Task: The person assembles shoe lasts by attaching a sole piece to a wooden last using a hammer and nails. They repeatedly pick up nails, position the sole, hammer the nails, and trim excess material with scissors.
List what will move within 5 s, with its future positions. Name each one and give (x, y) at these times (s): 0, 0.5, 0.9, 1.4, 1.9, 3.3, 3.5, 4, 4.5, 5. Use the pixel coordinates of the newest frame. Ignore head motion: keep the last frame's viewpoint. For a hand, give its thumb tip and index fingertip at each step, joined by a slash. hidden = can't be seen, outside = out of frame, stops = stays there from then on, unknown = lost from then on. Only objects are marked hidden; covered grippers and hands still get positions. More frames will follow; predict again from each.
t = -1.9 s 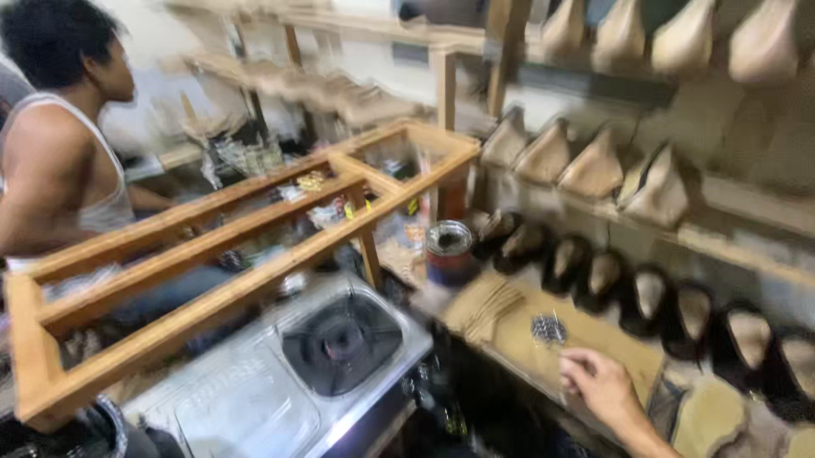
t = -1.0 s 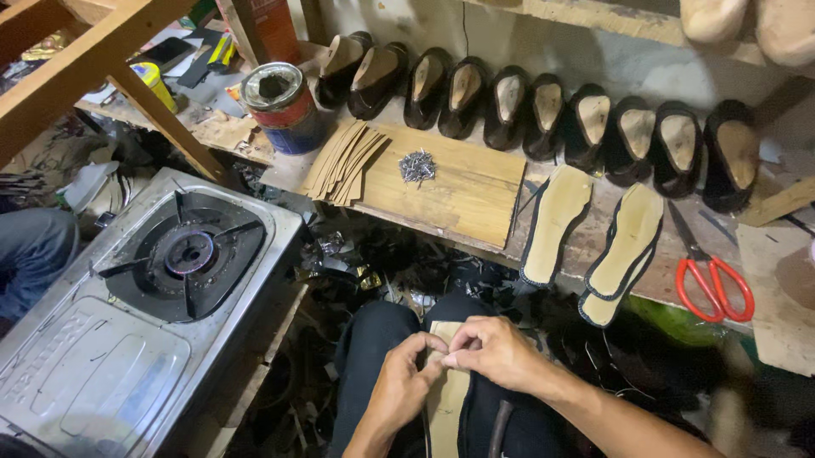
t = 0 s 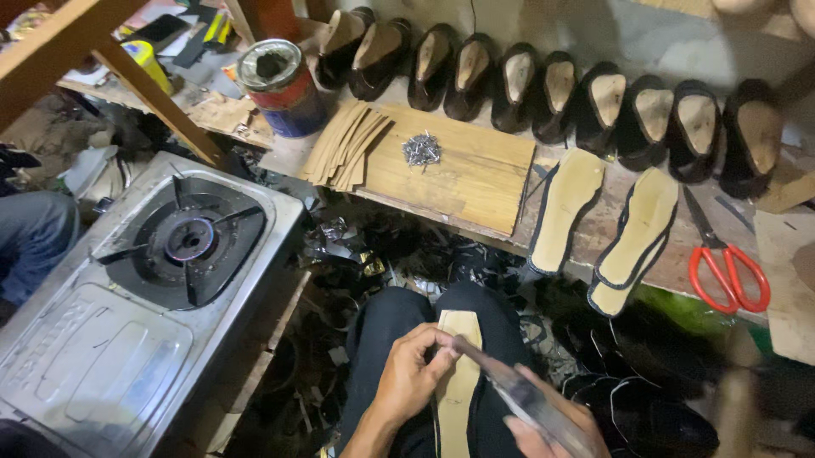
hammer with white-wrapped handle: (525, 399) (506, 376) (505, 370) (501, 206) (511, 228) stops
red-handled scissors: (721, 257) (721, 257) (721, 257) (721, 257) (711, 239) (470, 435) (471, 441) (474, 437) (490, 393) (475, 397)
wooden shoe last: (455, 392) (451, 388) (452, 383) (449, 354) (403, 383) (400, 420) (399, 425) (411, 430) (451, 435) (320, 403)
tan insole with black edging: (456, 384) (452, 380) (452, 376) (452, 349) (398, 335) (393, 376) (393, 378) (407, 387) (456, 397) (341, 359)
left hand: (453, 354)/(454, 348) (464, 362)/(444, 330) (461, 362)/(441, 329) (479, 383)/(438, 319) (398, 366)/(402, 349) (365, 402)/(374, 370) (361, 406)/(368, 371) (383, 417)/(389, 387) (431, 413)/(436, 370) (375, 380)/(408, 361)
right hand: (515, 416)/(522, 369) (508, 403)/(508, 362) (506, 395)/(499, 349) (504, 224)/(500, 194) (693, 253)/(704, 240) (482, 440)/(479, 428) (480, 444)/(489, 438) (471, 450)/(476, 429) (468, 429)/(468, 403) (456, 427)/(449, 417)

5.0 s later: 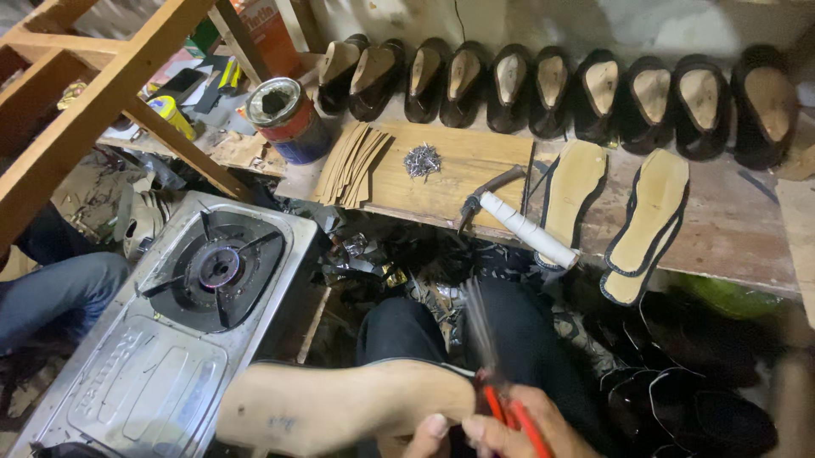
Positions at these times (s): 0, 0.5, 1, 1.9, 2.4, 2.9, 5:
red-handled scissors: (497, 392) (497, 419) (508, 445) (579, 364) (512, 406) (543, 422) (755, 241)
wooden shoe last: (346, 407) (330, 413) (321, 427) (447, 405) (439, 432) (457, 443) outside
tan insole with black edging: (363, 364) (347, 375) (339, 393) (402, 361) (441, 396) (456, 409) outside
left hand: (397, 382)/(428, 361) (362, 395)/(382, 368) (314, 400)/(323, 372) (358, 401)/(358, 370) (445, 428)/(452, 396) (462, 444)/(465, 418) unknown
right hand: (482, 424)/(475, 415) (499, 445)/(507, 417) (516, 453)/(547, 453) (540, 378)/(538, 375) (522, 440)/(521, 397) (564, 441)/(579, 423) outside

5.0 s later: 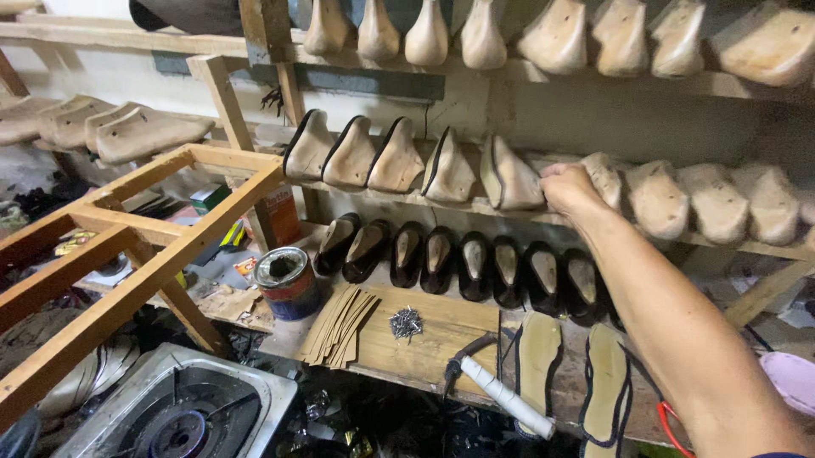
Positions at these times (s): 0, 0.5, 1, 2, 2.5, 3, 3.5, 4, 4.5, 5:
wooden shoe last: (514, 178) (500, 169) (501, 186) stops
wooden shoe last: (604, 181) (604, 181) (600, 192) outside outside outside outside outside outside outside
tan insole with black edging: (537, 369) (537, 369) (537, 369) (537, 369) (537, 369) (604, 336) (533, 381) (670, 363) outside outside
tan insole with black edging: hidden hidden hidden hidden hidden (603, 345) (541, 418) (550, 366) (537, 375) (537, 375)
right hand: (543, 184)/(540, 175) (498, 156)/(504, 151) (607, 184)/(609, 162) (533, 454)/(520, 416) (556, 416)/(546, 397) (679, 363)/(676, 348) (591, 450)/(576, 422) (809, 434)/outside outside outside

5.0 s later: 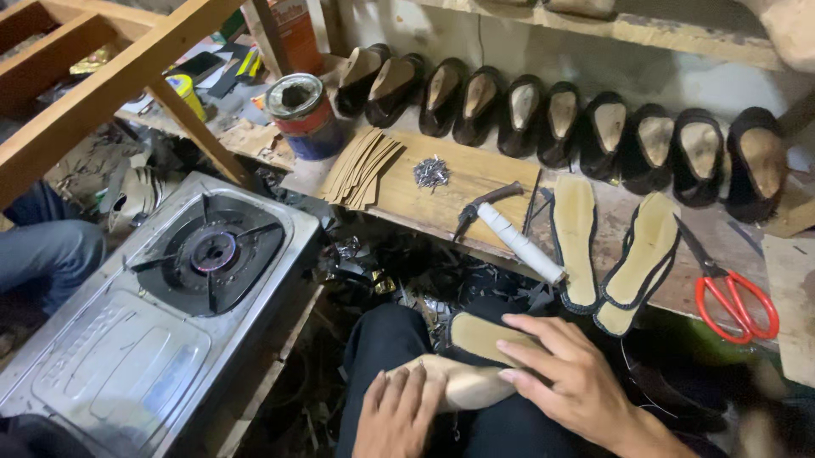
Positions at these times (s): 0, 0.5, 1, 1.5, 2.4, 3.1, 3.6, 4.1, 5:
wooden shoe last: (452, 384) (425, 366) (388, 355) (420, 371) (457, 365) (437, 350) (449, 357) (443, 353) (446, 350)
tan insole with black edging: (507, 346) (470, 355) (453, 349) (455, 367) (446, 381) (446, 362) (464, 361) (469, 357) (471, 354)
left hand: (431, 407)/(437, 366) (406, 387)/(388, 332) (403, 384)/(384, 332) (405, 370)/(399, 355) (381, 389)/(374, 369) (400, 365)/(394, 353) (412, 362)/(401, 349) (414, 359)/(403, 347) (417, 354)/(404, 338)
right hand: (511, 379)/(506, 345) (455, 378)/(446, 354) (439, 375)/(429, 352) (455, 390)/(444, 357) (514, 376)/(511, 352) (461, 392)/(458, 357) (465, 209)/(466, 201) (455, 174)/(463, 179) (447, 174)/(454, 170)

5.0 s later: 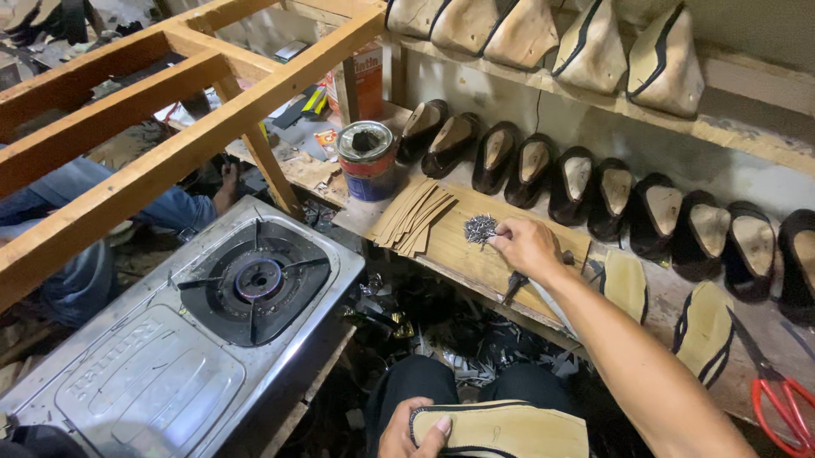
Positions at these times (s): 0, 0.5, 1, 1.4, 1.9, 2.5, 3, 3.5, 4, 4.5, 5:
hammer with white-wrapped handle: (545, 293) (545, 293) (545, 293) (545, 293) (545, 293) (545, 293) (545, 293) (553, 315) (535, 454) outside outside
tan insole with black edging: (499, 431) (499, 430) (485, 427) (508, 414) (505, 414) (503, 414) (492, 426) (495, 424) (492, 416) (492, 419) (489, 425)
small metal nail: hidden (490, 219) (429, 390) (414, 412) (414, 414) hidden hidden hidden hidden hidden hidden
left hand: (441, 422)/(427, 401) (443, 419)/(429, 400) (444, 411)/(434, 396) (440, 408)/(430, 394) (440, 411)/(428, 393) (425, 422)/(421, 397) (443, 410)/(428, 400) (443, 405)/(429, 396) (439, 409)/(429, 400) stops
right hand: (492, 238)/(498, 234) (493, 219)/(495, 224) (435, 386)/(441, 382) (415, 409)/(429, 404) (412, 410)/(426, 405) (404, 425)/(410, 416) (456, 382)/(455, 363) (546, 334)/(562, 296) outside/(520, 426) outside/(483, 431) outside/(489, 436)

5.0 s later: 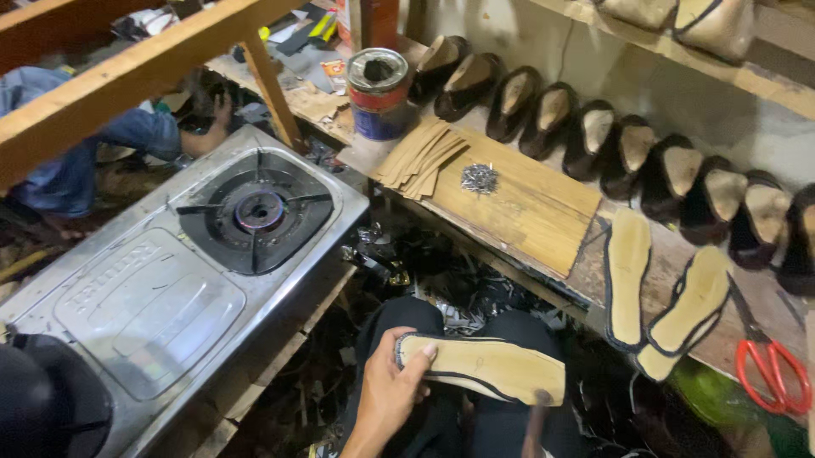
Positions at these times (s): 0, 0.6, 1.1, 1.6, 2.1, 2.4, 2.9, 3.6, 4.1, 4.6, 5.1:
hammer with white-wrapped handle: (535, 435) hidden hidden outside outside outside outside outside outside outside outside
wooden shoe last: (479, 375) (505, 417) outside (479, 421) (491, 388) (493, 384) (493, 382) (482, 403) (480, 428) stops
tan insole with black edging: (481, 366) (509, 429) outside (481, 415) (493, 383) (495, 378) (494, 377) (484, 397) (482, 420) stops
small metal nail: hidden hidden hidden hidden hidden hidden (482, 182) (506, 254) (501, 373) (488, 379) (485, 385)
left hand: (430, 349)/(419, 338) (435, 444)/(423, 421) outside/(474, 420) (480, 393)/(480, 375) (492, 372)/(489, 359) (491, 368)/(491, 357) (490, 367)/(490, 358) (491, 374)/(482, 354) (491, 389)/(485, 368) (490, 387)/(484, 378) (483, 390)/(482, 387)
right hand: (468, 427)/(477, 378) (567, 452)/(578, 411) outside/(506, 431) (518, 359)/(516, 339) (492, 190)/(495, 180) (491, 178)/(496, 180) (484, 180)/(488, 186) (509, 252)/(504, 248) (509, 376)/(504, 368) (496, 380)/(497, 369) outside

